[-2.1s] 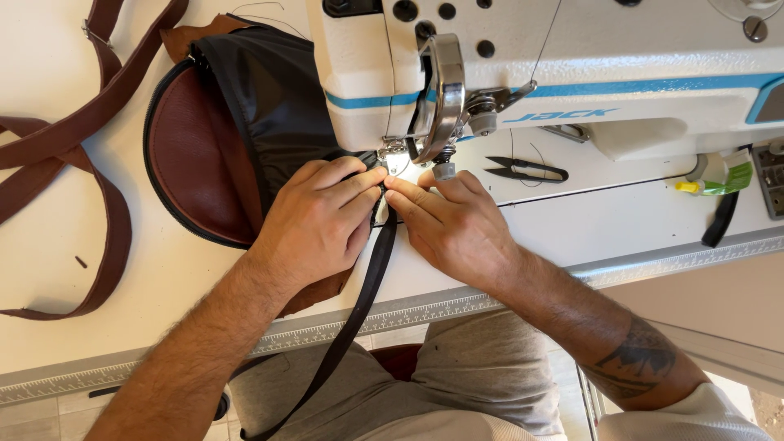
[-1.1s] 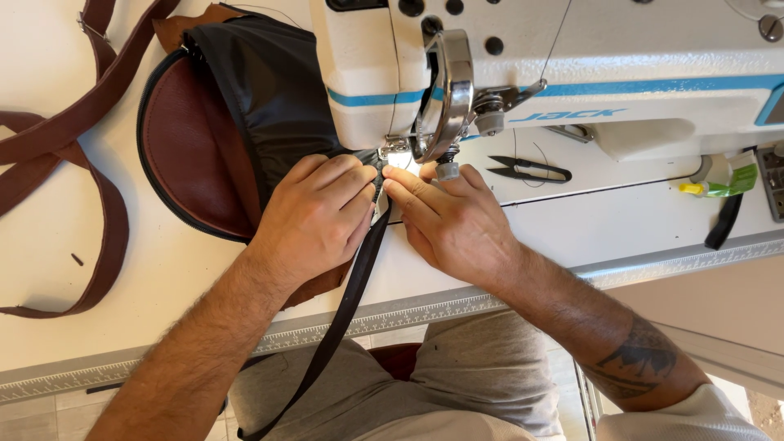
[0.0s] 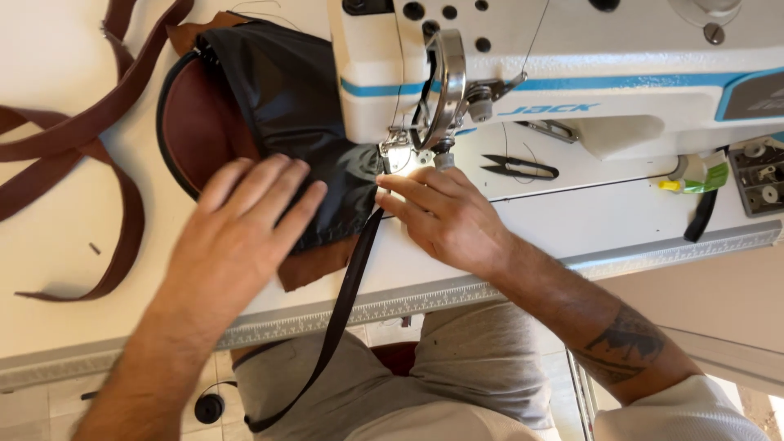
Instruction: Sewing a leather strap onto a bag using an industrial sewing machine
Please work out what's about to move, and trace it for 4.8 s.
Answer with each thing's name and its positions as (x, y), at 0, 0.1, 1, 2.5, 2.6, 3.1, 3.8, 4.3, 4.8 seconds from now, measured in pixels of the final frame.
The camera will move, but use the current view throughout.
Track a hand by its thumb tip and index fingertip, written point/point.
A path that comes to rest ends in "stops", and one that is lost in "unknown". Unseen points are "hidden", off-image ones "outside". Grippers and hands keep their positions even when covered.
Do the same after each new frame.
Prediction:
black and burgundy leather bag: (270, 141) (269, 142) (284, 189) (280, 175) (278, 176) (272, 173) (275, 170) (272, 175) (275, 167)
long black binding strap: (339, 318) (343, 323) (379, 349) (407, 318) (408, 317) (409, 313) (414, 311) (415, 308) (404, 308)
left hand: (274, 236)/(322, 188) (243, 226)/(306, 193) (311, 281)/(341, 253) (370, 232)/(388, 190) (369, 234)/(392, 188) (375, 236)/(385, 197) (375, 246)/(375, 198) (392, 304)/(396, 213) (360, 281)/(390, 204)
right hand: (403, 201)/(380, 199) (398, 203)/(385, 204) (415, 304)/(407, 301) (424, 206)/(399, 188) (426, 202)/(403, 187) (420, 212)/(389, 195) (419, 213)/(393, 186) (424, 207)/(406, 206) (426, 203)/(406, 217)

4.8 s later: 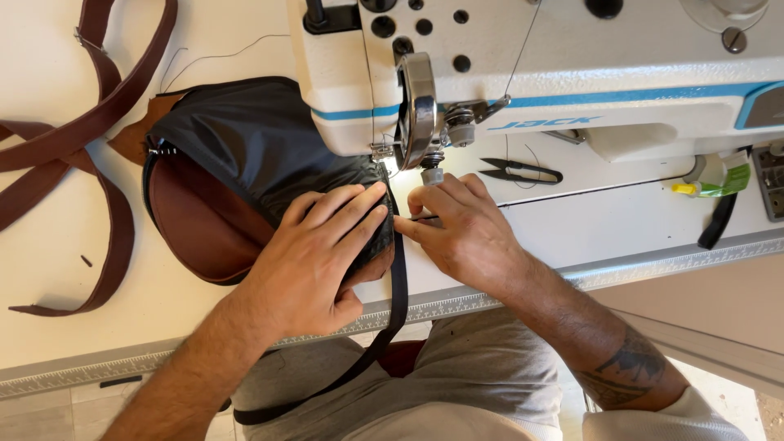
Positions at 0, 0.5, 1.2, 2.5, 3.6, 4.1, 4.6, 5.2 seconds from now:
black and burgundy leather bag: (260, 179) (252, 169) (250, 172) (249, 163) (250, 176) (250, 178) (256, 181) (251, 177)
left hand: (351, 294)/(381, 214) (344, 292)/(377, 214) (333, 292)/(366, 226) (323, 283)/(363, 225) (358, 278)/(371, 214) (363, 280)/(377, 231) stops
right hand: (420, 211)/(398, 227) (421, 212)/(384, 200) (415, 212)/(372, 196) (415, 207)/(370, 197) (413, 198)/(373, 184) (416, 278)/(404, 269) (406, 321)/(402, 305) (424, 240)/(387, 220)

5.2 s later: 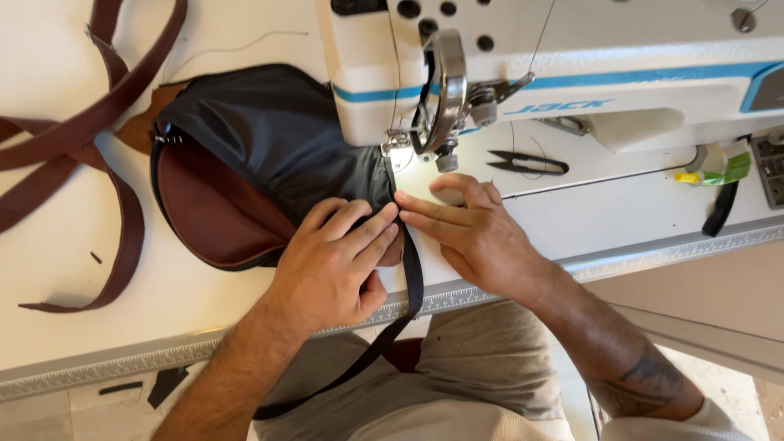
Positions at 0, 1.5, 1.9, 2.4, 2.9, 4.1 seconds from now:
black and burgundy leather bag: (267, 169) (270, 167) (266, 163) (263, 159) (262, 154) (263, 152)
left hand: (373, 272)/(395, 223) (388, 260)/(377, 221) (389, 256)/(375, 216) (388, 251)/(369, 214) (387, 245)/(370, 210) (390, 249)/(394, 223)
right hand: (438, 232)/(401, 212) (428, 227)/(398, 209) (423, 216)/(399, 203) (424, 210)/(396, 197) (423, 207)/(396, 195) (419, 232)/(411, 235)

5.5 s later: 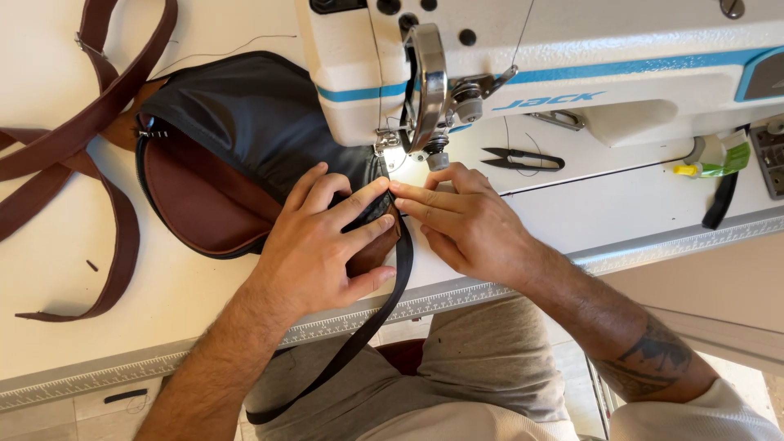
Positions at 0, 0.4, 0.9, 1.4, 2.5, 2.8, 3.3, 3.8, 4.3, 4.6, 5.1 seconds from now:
black and burgundy leather bag: (251, 157) (251, 157) (251, 155) (252, 154) (245, 148) (243, 144) (240, 138) stops
long black binding strap: (387, 306) (387, 308) (388, 306) (381, 306) (364, 312) (358, 311) (351, 310) (350, 306) (364, 310) (381, 311) (382, 309)
left hand: (394, 272)/(391, 218) (392, 266)/(386, 219) (394, 265)/(386, 211) (392, 265)/(382, 213) (386, 264)/(371, 209) (383, 259)/(372, 203) (385, 252)/(369, 203) (383, 243)/(370, 200) (386, 240)/(379, 200) stops
right hand: (420, 222)/(395, 201) (414, 225)/(400, 219) (421, 216)/(403, 210) (422, 222)/(393, 209) (415, 217)/(390, 201) (417, 212)/(390, 198) (418, 204)/(388, 194) (418, 208)/(396, 196) (408, 213)/(409, 226) (401, 222)/(404, 228) (403, 226)/(404, 227)

